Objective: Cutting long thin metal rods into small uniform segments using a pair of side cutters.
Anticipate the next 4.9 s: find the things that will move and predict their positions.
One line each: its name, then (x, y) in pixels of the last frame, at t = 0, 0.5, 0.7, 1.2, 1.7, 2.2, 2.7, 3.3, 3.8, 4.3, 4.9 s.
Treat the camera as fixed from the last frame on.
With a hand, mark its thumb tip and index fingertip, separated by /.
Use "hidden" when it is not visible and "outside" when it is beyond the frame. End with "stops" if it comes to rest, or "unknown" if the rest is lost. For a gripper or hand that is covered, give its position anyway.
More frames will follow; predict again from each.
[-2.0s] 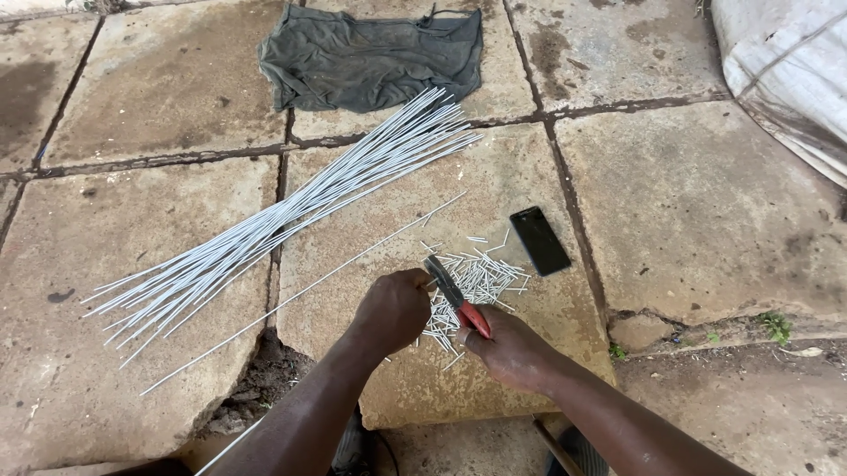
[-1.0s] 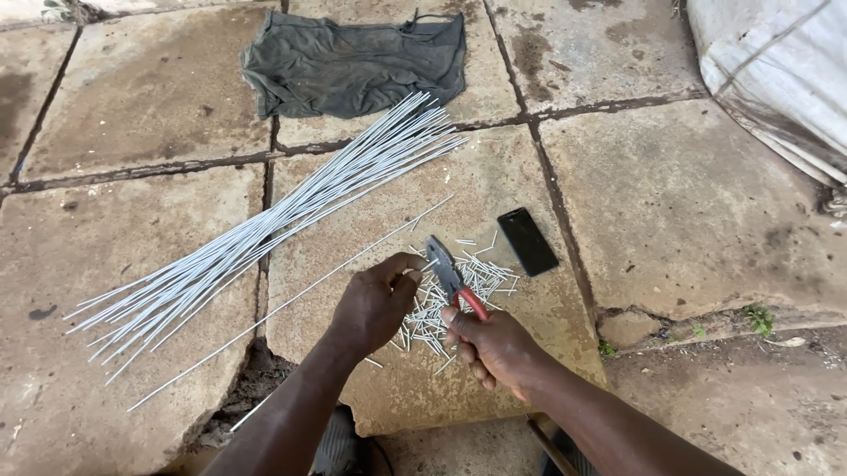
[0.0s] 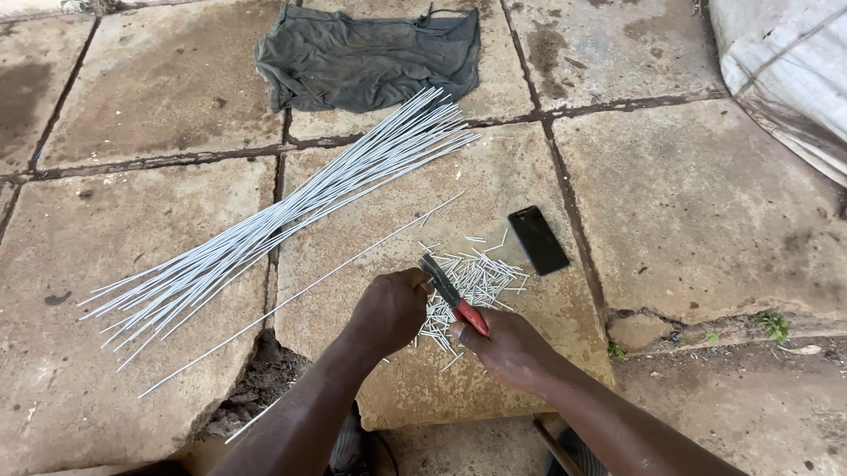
red-handled side cutters: (454, 299) (462, 290) (466, 283) (472, 287) (458, 294) (455, 299) (459, 299) (478, 275) (478, 280) (475, 283) (460, 294)
thin metal rod: (331, 360) (344, 345) (348, 323) (354, 325) (357, 335) (360, 334) (364, 331) (382, 297) (364, 317) (374, 313) (371, 320)
left hand: (419, 284)/(426, 305) (423, 278)/(425, 294) (428, 269)/(422, 290) (415, 279)/(429, 280) (423, 285)/(434, 289) (421, 281)/(431, 299) (419, 288)/(425, 309) (416, 280)/(429, 280) (415, 281)/(423, 285) (415, 281)/(426, 284) (422, 286)/(433, 293)
right hand: (451, 325)/(464, 344) (450, 313)/(483, 342) (454, 314)/(469, 338) (468, 308)/(467, 316) (463, 323)/(463, 328) (453, 331)/(457, 327) (453, 321)/(472, 347) (469, 299)/(471, 332) (479, 299)/(475, 313) (473, 308)/(476, 329) (463, 323)/(467, 334)

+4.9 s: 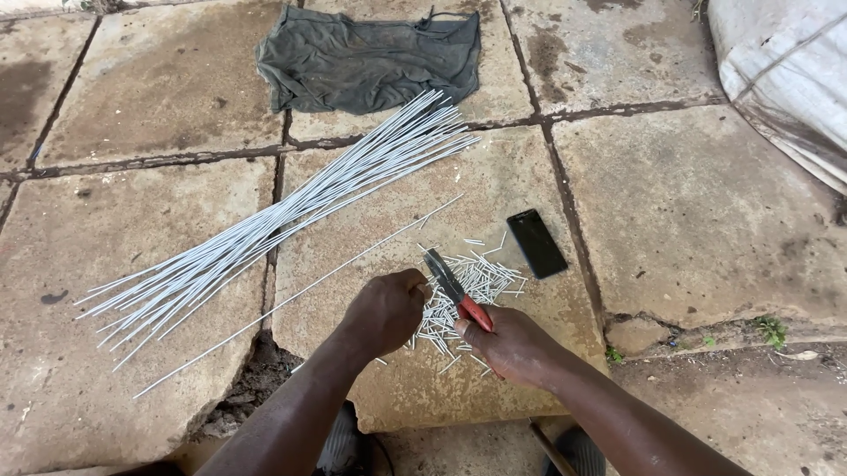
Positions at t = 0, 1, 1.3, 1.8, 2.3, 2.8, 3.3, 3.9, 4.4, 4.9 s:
red-handled side cutters: (459, 297) (469, 287) (469, 282) (467, 292) (455, 303) (457, 300) (460, 296) (464, 286) (462, 297) (457, 304)
thin metal rod: (371, 323) (377, 301) (389, 294) (388, 301) (389, 309) (391, 308) (397, 304) (418, 277) (418, 288) (420, 293)
left hand: (421, 289)/(432, 296) (422, 274)/(434, 279) (418, 275)/(435, 276) (420, 283)/(430, 279) (424, 291)/(433, 311) (431, 290)/(437, 308) (425, 291)/(426, 314) (418, 275)/(437, 274) (417, 292)/(434, 299) (424, 295)/(441, 305)
right hand: (463, 327)/(466, 338) (456, 315)/(467, 339) (467, 306)/(467, 334) (467, 322)/(468, 330) (456, 333)/(467, 335) (454, 326)/(458, 334) (453, 318)/(480, 354) (458, 307)/(464, 339) (460, 326)/(464, 337) (454, 334)/(457, 344)

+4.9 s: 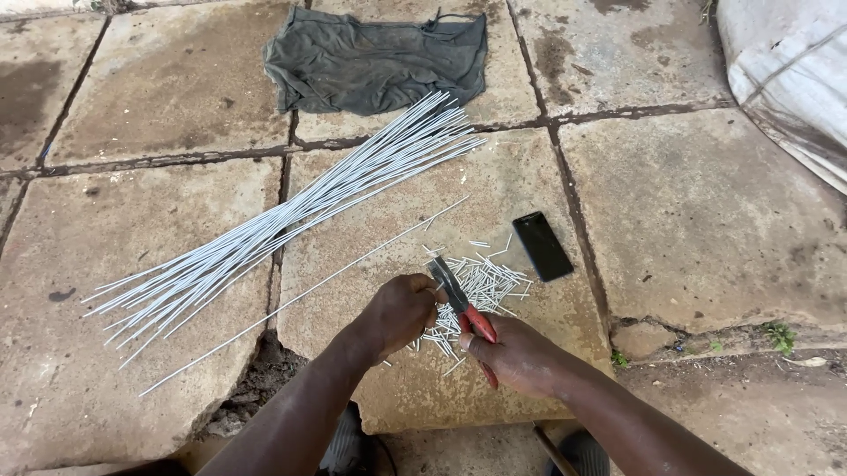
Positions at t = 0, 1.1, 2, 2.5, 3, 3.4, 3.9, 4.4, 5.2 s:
red-handled side cutters: (462, 305) (465, 305) (473, 290) (461, 303) (470, 297) (468, 297) (474, 293) (457, 307) (458, 308)
thin metal rod: (425, 295) (432, 291) (426, 281) (429, 285) (428, 283) (433, 278) (429, 283) stops
left hand: (429, 297)/(446, 306) (431, 292)/(444, 308) (415, 290)/(430, 289) (422, 290)/(433, 304) (417, 286)/(429, 303) (427, 281)/(429, 300) (416, 295)/(426, 286) (422, 295)/(431, 288) (424, 290)/(431, 290)
right hand: (459, 336)/(461, 346) (455, 332)/(457, 344) (477, 317)/(477, 327) (458, 333)/(461, 334) (457, 318)/(495, 350) (459, 323)/(463, 353) (473, 320)/(476, 332) (452, 337)/(456, 341) (452, 340)/(452, 326)

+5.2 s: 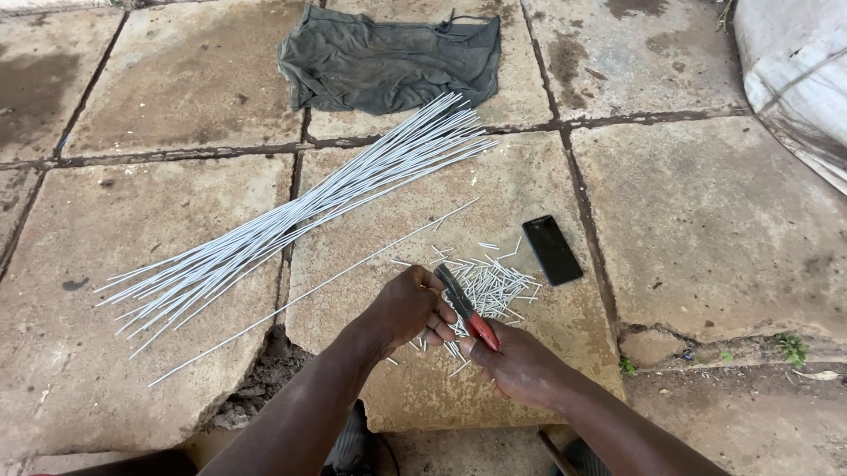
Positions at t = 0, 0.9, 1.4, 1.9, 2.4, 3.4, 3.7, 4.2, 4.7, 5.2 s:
red-handled side cutters: (467, 311) (468, 312) (477, 316) (462, 307) (499, 300) (574, 247) (629, 192) (599, 217) (585, 257) (577, 267)
thin metal rod: (314, 290) (314, 290) (314, 290) (314, 290) (314, 290) (358, 222) (368, 273) (414, 280) (437, 301) (451, 302)
left hand: (435, 292)/(442, 292) (444, 291)/(445, 312) (434, 294)/(422, 263) (447, 273)/(451, 276) (363, 236)/(373, 222) (384, 203)/(393, 178) (406, 250)/(408, 267) (448, 258)/(431, 268) (486, 302)/(467, 299) (494, 312)/(470, 310)
right hand: (461, 342)/(460, 328) (460, 338)/(482, 364) (475, 340)/(480, 360) (468, 344)/(450, 351) (497, 329)/(504, 347) (574, 276)/(571, 289) (612, 219)/(593, 219) (602, 245)/(564, 262) (549, 307)/(547, 344) (544, 331)/(535, 360)

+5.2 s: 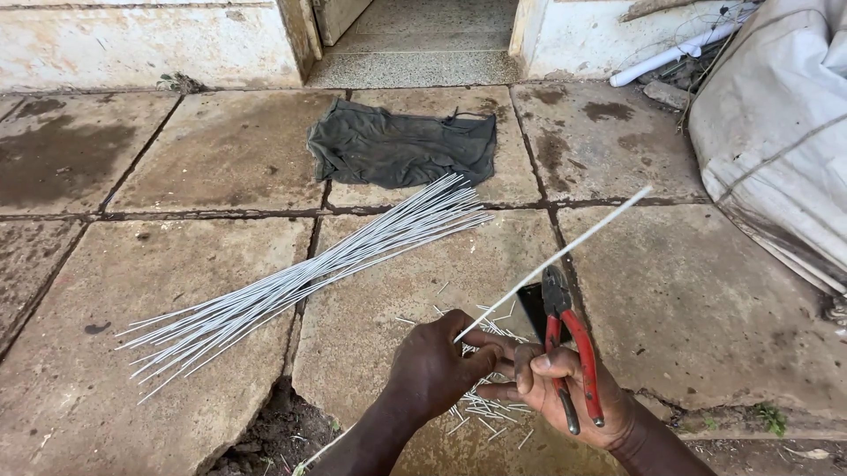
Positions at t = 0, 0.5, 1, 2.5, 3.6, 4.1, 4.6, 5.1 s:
red-handled side cutters: (559, 311) (537, 320) (535, 303) (482, 348) (483, 354) stops
thin metal rod: (457, 341) (461, 352) (402, 343) (344, 402) (358, 404) (362, 406) (373, 392) (366, 398)
left hand: (493, 352)/(472, 350) (481, 351)/(471, 358) (447, 307)/(427, 345) (439, 329)/(455, 325) (442, 336)/(456, 333) (442, 344)/(451, 343) (444, 337)/(451, 347) (429, 348)/(444, 345)
right hand: (534, 364)/(527, 388) (518, 365)/(502, 374) (531, 335)/(514, 336) (492, 400)/(475, 381) (483, 383)/(482, 382) (464, 381)/(484, 409) (468, 371)/(469, 410) (479, 376)/(470, 384)

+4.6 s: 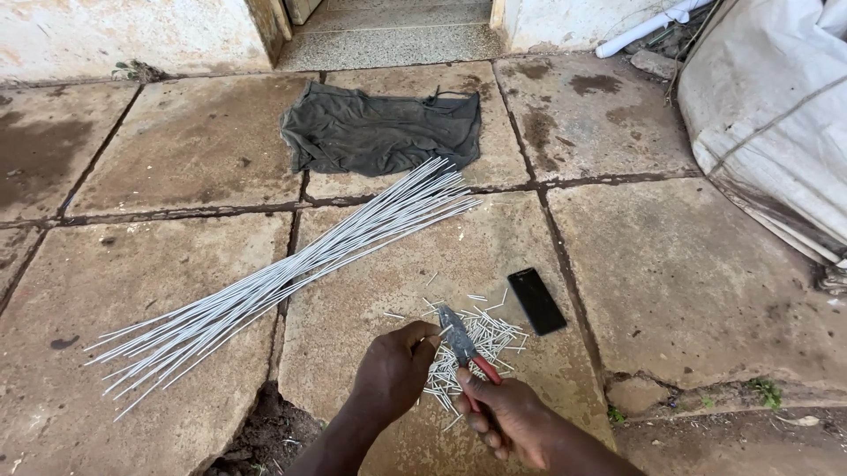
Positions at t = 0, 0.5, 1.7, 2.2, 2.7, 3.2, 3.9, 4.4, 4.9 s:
thin metal rod: (361, 401) (355, 406) (345, 423) (346, 425) (347, 410) (355, 412) (349, 421) (347, 424) (352, 415)
left hand: (433, 338)/(441, 347) (418, 349)/(434, 343) (429, 347)/(432, 371) (432, 352)/(438, 371) (436, 345)/(454, 347) (429, 351)/(444, 358) (432, 347)/(430, 371) (431, 351)/(434, 370) (435, 347)/(439, 370)
right hand: (460, 371)/(463, 412) (472, 376)/(463, 383) (461, 391)/(459, 386) (457, 387)/(469, 414) (461, 373)/(467, 409) (467, 381)/(467, 390) (457, 391)/(466, 404) (460, 391)/(460, 394) (455, 387)/(474, 410)

